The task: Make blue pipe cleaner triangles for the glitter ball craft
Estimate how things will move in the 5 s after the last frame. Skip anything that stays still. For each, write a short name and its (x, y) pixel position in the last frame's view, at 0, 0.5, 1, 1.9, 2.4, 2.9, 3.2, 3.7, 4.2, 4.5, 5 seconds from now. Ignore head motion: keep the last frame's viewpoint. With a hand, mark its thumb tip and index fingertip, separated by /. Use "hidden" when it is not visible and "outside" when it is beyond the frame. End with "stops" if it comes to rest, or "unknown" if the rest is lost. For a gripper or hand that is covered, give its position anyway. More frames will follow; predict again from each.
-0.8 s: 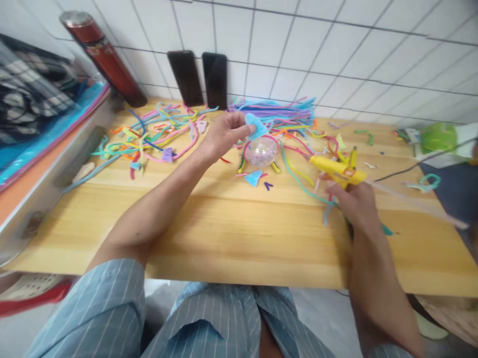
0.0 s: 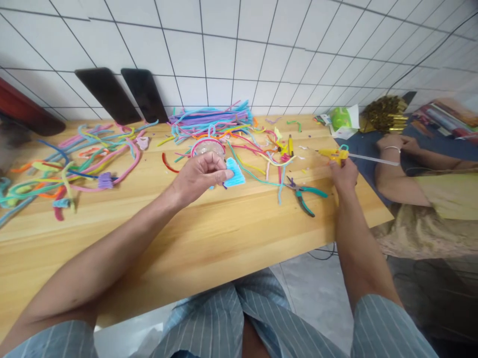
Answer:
blue pipe cleaner triangle: (235, 174) (237, 179) (235, 173) (228, 171) (225, 167) (222, 169) (223, 173) (222, 174) (222, 172) (224, 172) (224, 166)
left hand: (239, 176)/(223, 174) (242, 180)/(226, 178) (231, 174)/(224, 172) (222, 181)/(216, 179) (218, 178)/(219, 182) (219, 178)/(215, 189) (221, 184)/(216, 194) (228, 187)/(221, 196) (227, 182)/(224, 190) (227, 181)/(224, 191) (225, 178)/(221, 182)
right hand: (329, 161)/(338, 165) (315, 175)/(320, 176) (237, 180)/(246, 190) (226, 178)/(234, 190) (221, 176)/(231, 188) (221, 180)/(231, 190) (222, 184)/(231, 193) (221, 180)/(232, 191) (227, 182)/(227, 177) (228, 180)/(227, 180) (229, 176)/(225, 175)

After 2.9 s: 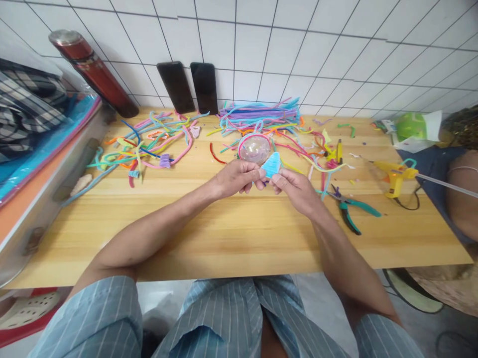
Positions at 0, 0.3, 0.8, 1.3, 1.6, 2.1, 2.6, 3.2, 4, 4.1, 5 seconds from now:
blue pipe cleaner triangle: (272, 166) (270, 170) (271, 171) (270, 169) (273, 169) (276, 162) (287, 151) (280, 122) (276, 123) stops
left hand: (268, 174)/(261, 185) (267, 180)/(260, 189) (277, 184)/(265, 192) (275, 179)/(268, 186) (279, 179)/(269, 187) (278, 175)/(269, 178) (295, 173)/(279, 169) (285, 140)/(276, 142) (280, 136)/(269, 138) stops
right hand: (270, 176)/(275, 188) (269, 180)/(274, 191) (270, 176)/(276, 190) (274, 180)/(273, 174) (275, 178)/(273, 177) (279, 174)/(275, 172) (288, 169)/(283, 163) (286, 138)/(278, 135) (281, 141)/(273, 137) (280, 140)/(272, 137) (286, 136)/(286, 129)

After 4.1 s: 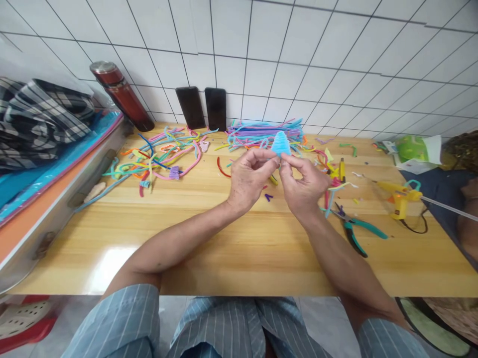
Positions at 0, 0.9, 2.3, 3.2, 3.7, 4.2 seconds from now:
blue pipe cleaner triangle: (281, 144) (279, 144) (272, 152) (277, 155) stops
left hand: (284, 158)/(274, 158) (284, 156)/(273, 157) (287, 159)/(274, 166) (288, 166)/(275, 172) (276, 166)/(268, 167) (275, 166)/(268, 171)
right hand: (285, 161)/(277, 157) (291, 157)/(290, 150) (280, 168)/(283, 169) (280, 160)/(285, 167) (278, 159)/(284, 169) (279, 159)/(282, 171)

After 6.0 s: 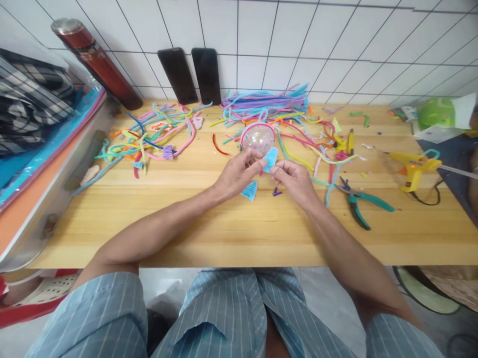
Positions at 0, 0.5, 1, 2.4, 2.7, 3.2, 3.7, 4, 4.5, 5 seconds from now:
blue pipe cleaner triangle: (270, 159) (267, 159) (266, 156) (266, 161) (268, 159) (270, 157) (268, 159) (265, 158) (261, 165) (259, 167)
left hand: (265, 165)/(260, 166) (262, 171)/(260, 171) (262, 169)/(261, 171) (270, 166)/(259, 175) (263, 172)/(260, 168) (260, 168)/(260, 172) (269, 166)/(258, 172) (270, 162)/(262, 175) (274, 169)/(263, 177) (279, 172)/(266, 179)
right hand: (268, 167)/(272, 177) (266, 167)/(272, 177) (266, 162)/(270, 174) (268, 165)/(272, 177) (269, 164)/(271, 174) (269, 163)/(271, 177) (268, 164)/(270, 176) (273, 167)/(276, 161) (273, 171)/(269, 171) (275, 172)/(269, 174)

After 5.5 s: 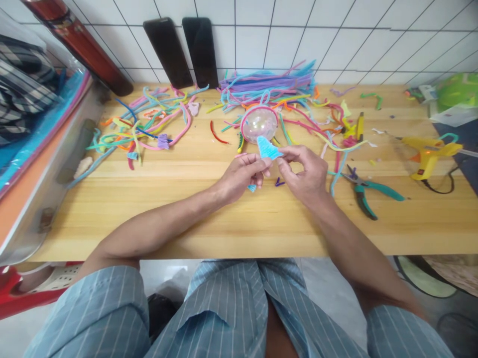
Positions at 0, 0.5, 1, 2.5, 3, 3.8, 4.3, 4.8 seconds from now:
blue pipe cleaner triangle: (267, 149) (268, 150) (270, 151) (263, 159) (260, 158) (265, 167) (263, 166) (267, 169)
left hand: (277, 160)/(266, 170) (278, 159)/(269, 171) (277, 162)/(264, 173) (273, 157)/(255, 167) (270, 163)/(255, 166) (257, 176)/(248, 181) (257, 172)/(245, 178) (261, 173)/(260, 167)
right hand: (278, 159)/(275, 153) (275, 161)/(273, 157) (274, 159)/(277, 152) (266, 162)/(271, 154) (262, 163)/(266, 156) (273, 164)/(271, 164) (284, 152)/(281, 164) (269, 169)/(270, 167)

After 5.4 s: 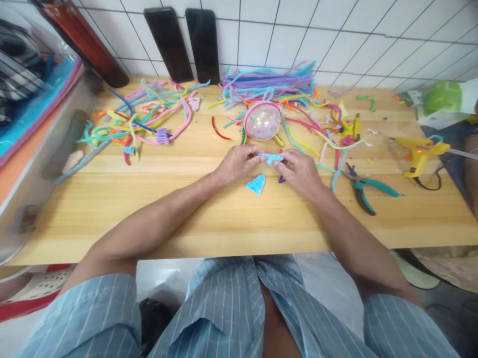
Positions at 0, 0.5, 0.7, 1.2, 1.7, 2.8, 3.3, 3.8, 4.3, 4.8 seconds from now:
yellow hot glue gun: (421, 150) (421, 150) (421, 150) (421, 150) (421, 150) (421, 150) (412, 144) (401, 137) (388, 129) (333, 155)
blue pipe cleaner triangle: (272, 158) (272, 159) (272, 158) (268, 161) (268, 168) (270, 164) (262, 164) (265, 147) stops
left hand: (266, 159)/(265, 161) (268, 158)/(261, 164) (266, 158)/(260, 164) (266, 160)/(266, 162) (257, 169)/(262, 168) (270, 180)/(270, 166) (260, 168)/(258, 162) (268, 151)/(260, 152) (273, 153)/(264, 148) (275, 148)/(268, 154)
right hand: (273, 163)/(273, 166) (271, 163)/(271, 167) (271, 162)/(271, 165) (272, 160)/(269, 165) (281, 159)/(273, 157) (325, 153)/(319, 152) unknown

